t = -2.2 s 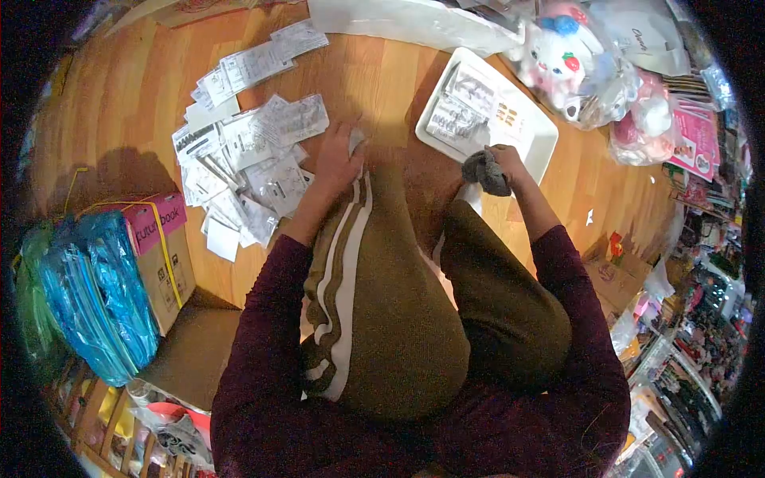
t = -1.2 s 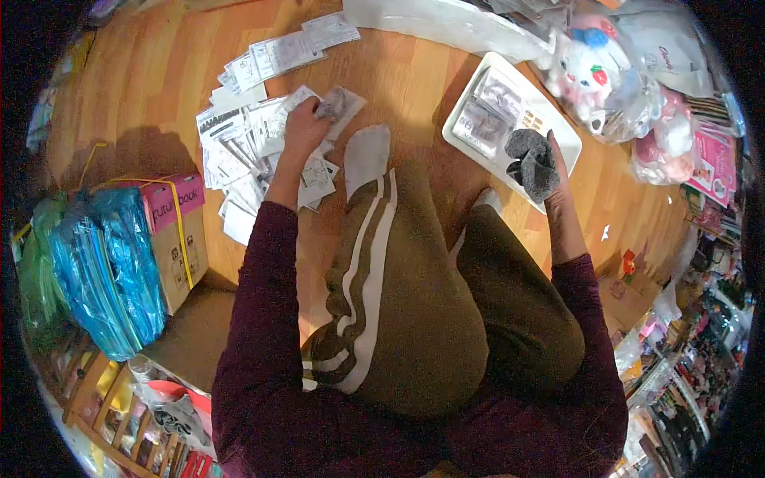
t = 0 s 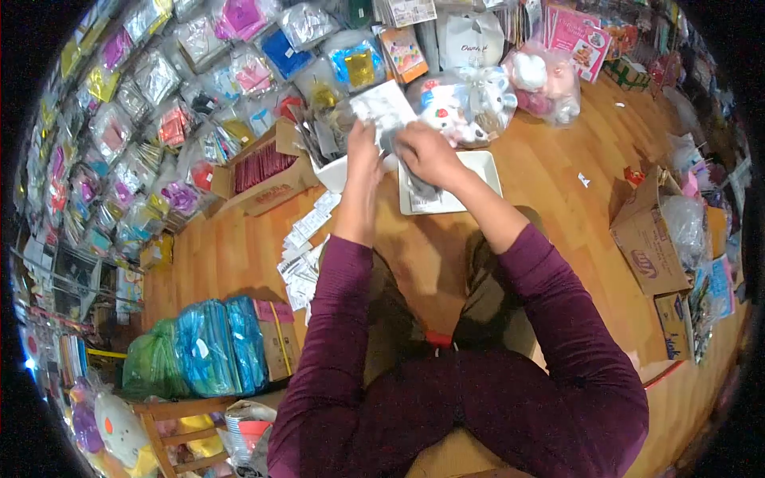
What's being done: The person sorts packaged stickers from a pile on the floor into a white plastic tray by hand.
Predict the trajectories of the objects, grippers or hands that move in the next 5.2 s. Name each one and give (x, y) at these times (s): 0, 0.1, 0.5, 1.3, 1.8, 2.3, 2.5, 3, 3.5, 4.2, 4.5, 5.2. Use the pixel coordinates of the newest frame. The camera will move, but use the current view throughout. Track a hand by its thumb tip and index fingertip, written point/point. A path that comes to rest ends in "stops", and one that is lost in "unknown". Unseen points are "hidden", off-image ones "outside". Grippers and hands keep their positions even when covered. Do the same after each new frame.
gray cloth: (412, 167) (431, 169) (416, 132) (423, 122) (414, 183) (448, 210) (446, 215) (441, 214) (491, 195) hidden hidden (432, 128)
white sticker packet with pale designs: (382, 110) (377, 120) (394, 116) (373, 123) (393, 157) (426, 192) (430, 199) (424, 197) stops
sticker packet with green designs: hidden hidden hidden hidden hidden hidden hidden hidden hidden hidden (324, 311) (308, 206)
left hand: (371, 124)/(377, 111) (360, 121)/(368, 111) (381, 117)/(381, 111) (356, 118)/(365, 113) (384, 131)/(397, 132) (349, 135)/(342, 133) (345, 140)/(337, 137) (313, 124)/(311, 119) (332, 264)/(317, 271) (329, 320)/(302, 310) (330, 321)/(301, 315) (269, 217)/(286, 190)
right hand: (403, 150)/(401, 143) (425, 145)/(425, 141) (396, 103)/(395, 97) (416, 103)/(424, 101) (391, 173)/(394, 151) (448, 197)/(447, 200) (442, 202)/(443, 206) (439, 194)/(437, 199) (487, 189)/(476, 192) (490, 211)/(483, 213) (492, 210)/(485, 211) (439, 100)/(432, 99)

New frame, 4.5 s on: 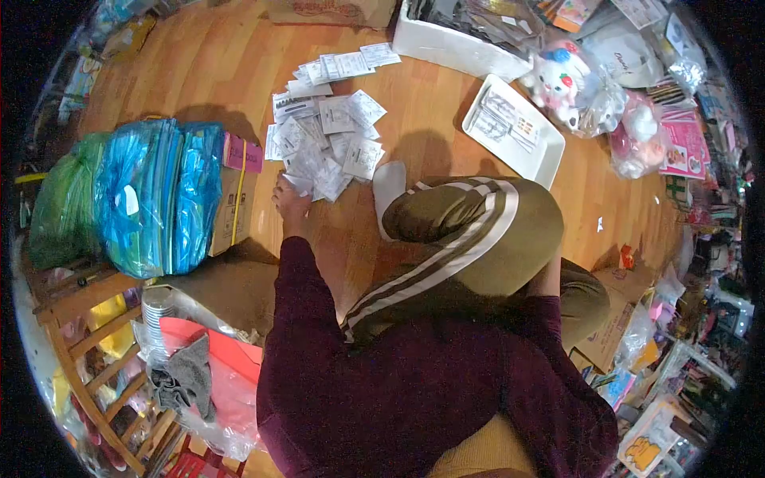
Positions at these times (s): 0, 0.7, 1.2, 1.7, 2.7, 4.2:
gray cloth: hidden (621, 137) (597, 98) (628, 129) (529, 188) (482, 173)
sticker packet with green designs: (301, 174) (411, 60) (523, 28) (546, 59) (492, 86) (486, 130)
left hand: (309, 195)/(277, 172) (397, 47)/(454, 33) (566, 49)/(584, 57) (607, 80)/(607, 82) (554, 83)/(540, 74) (530, 59)/(521, 28)
right hand: (567, 217)/(555, 208) (652, 135)/(642, 120) (596, 118)/(602, 98) (654, 128)/(646, 110) (554, 145)/(533, 154) (506, 156)/(499, 154)

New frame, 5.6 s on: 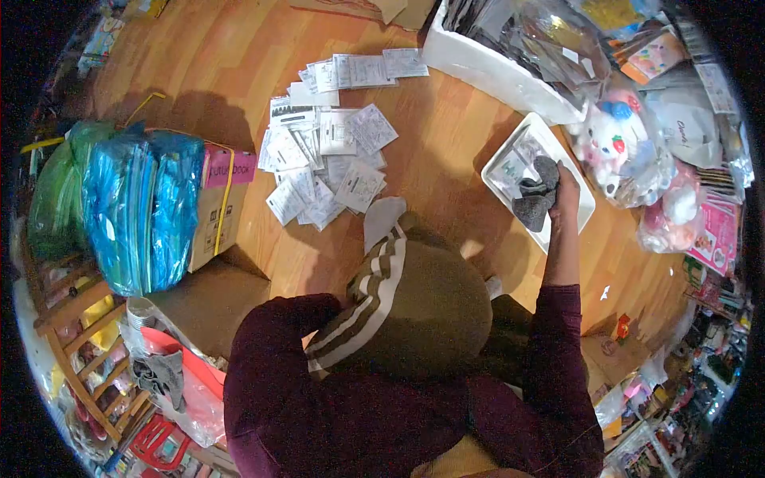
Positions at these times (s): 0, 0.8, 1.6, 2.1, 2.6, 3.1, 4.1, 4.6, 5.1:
gray cloth: (537, 194) (509, 218) (451, 154) (419, 166) (436, 204) (448, 235) (548, 210) (545, 238) (517, 233)
sticker packet with dark brown designs: (290, 197) (289, 195) (361, 164) (403, 147) (458, 187) (432, 187) (561, 181) (553, 182) (553, 182)
left hand: (365, 299)/(363, 296) (303, 226)/(294, 211) (336, 155)/(367, 147) (392, 146)/(415, 143) (442, 170)/(446, 175) (422, 164)/(414, 169) (373, 170)/(375, 176) (345, 193)/(338, 184) (317, 182)/(282, 174)
right hand: (562, 163)/(552, 163) (525, 180)/(517, 182) (471, 127)/(471, 118) (423, 187)/(410, 173) (485, 171)/(477, 157) (462, 207)/(453, 207) (570, 197)/(560, 194) (570, 219)/(551, 216) (538, 213)/(522, 206)

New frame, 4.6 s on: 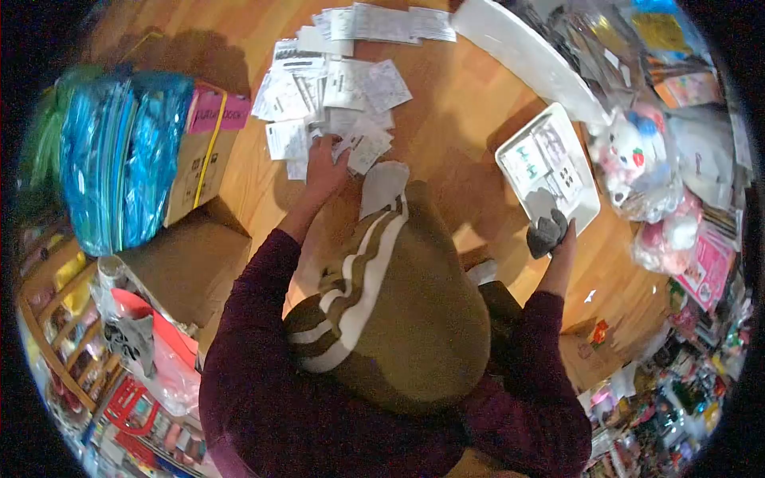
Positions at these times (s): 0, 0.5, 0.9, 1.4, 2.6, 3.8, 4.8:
gray cloth: (546, 232) (521, 222) (507, 197) (401, 126) (442, 212) (527, 246) (421, 133)
sticker packet with bright red designs: (287, 140) (290, 137) (283, 140) (430, 109) (443, 167) (527, 168) (527, 168)
sticker packet with dark red designs: hidden hidden hidden hidden hidden (320, 155) (400, 149)
left hand: (346, 151)/(338, 140) (316, 136)/(277, 123) (270, 145)/(276, 138) (427, 148)/(421, 122) (420, 161)/(411, 165) (328, 179)/(321, 148) (411, 163)/(414, 143)
right hand: (574, 218)/(555, 210) (547, 206)/(531, 196) (539, 178)/(523, 165) (418, 131)/(411, 105) (453, 189)/(453, 179) (548, 220)/(537, 222) (415, 154)/(405, 128)

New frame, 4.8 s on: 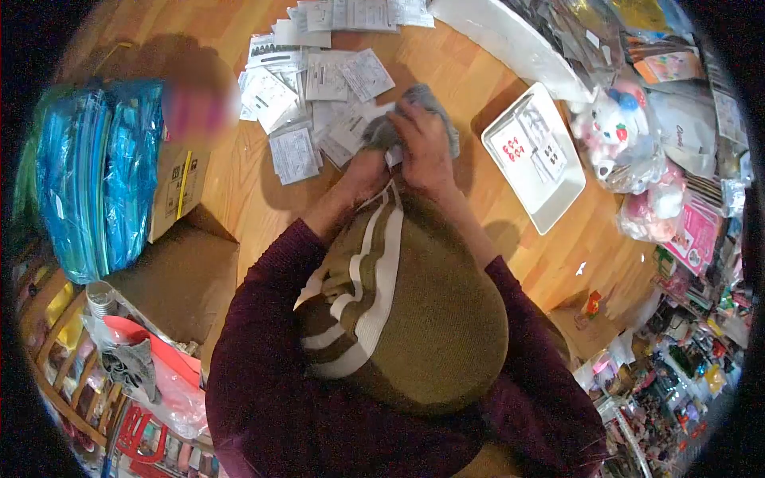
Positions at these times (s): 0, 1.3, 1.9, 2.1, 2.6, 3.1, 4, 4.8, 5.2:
gray cloth: (412, 119) (544, 226) (530, 221) (531, 219) (541, 219) (532, 198) (542, 215) (492, 208) (508, 217)
sticker packet with dark red designs: (388, 137) (551, 197) (532, 184) (530, 182) (528, 176) stops
left hand: (403, 151)/(405, 130) (411, 154)/(409, 161) (398, 150)/(395, 158) (402, 152)/(398, 159) (394, 151)/(390, 156) (397, 151)/(392, 155) (315, 156)/(297, 140) (350, 127)/(328, 112) (340, 234)/(337, 228)
right hand: (407, 141)/(396, 116) (554, 204)/(556, 202) (540, 191)/(543, 203) (534, 197)/(541, 203) (548, 201)/(547, 202) (545, 176)/(544, 174) (560, 211)/(560, 202) (509, 199)/(508, 192) (529, 207)/(527, 200)

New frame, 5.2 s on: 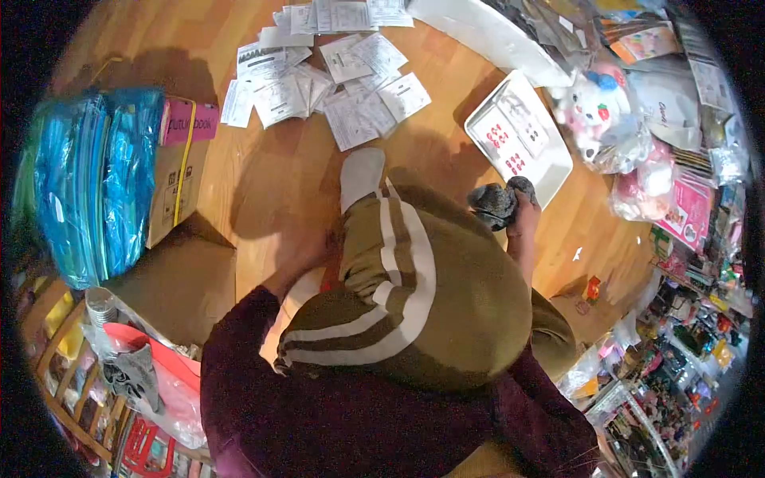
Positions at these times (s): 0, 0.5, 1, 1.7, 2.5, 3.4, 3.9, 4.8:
gray cloth: (498, 202) (457, 154) (432, 103) (488, 136) (455, 246) (489, 267) (477, 279) (485, 226)
left hand: (334, 232)/(331, 227) (330, 231)/(327, 227) (342, 215)/(339, 215) (313, 251)/(313, 247) (263, 331)/(267, 322) (382, 195)/(360, 180) (415, 267)/(395, 247) (410, 123)/(415, 85)
right hand: (518, 191)/(515, 184) (477, 140)/(474, 135) (438, 92)/(434, 87) (485, 130)/(480, 116) (454, 233)/(451, 216) (479, 264)/(482, 242) (470, 277)/(470, 259) (484, 225)/(484, 213)

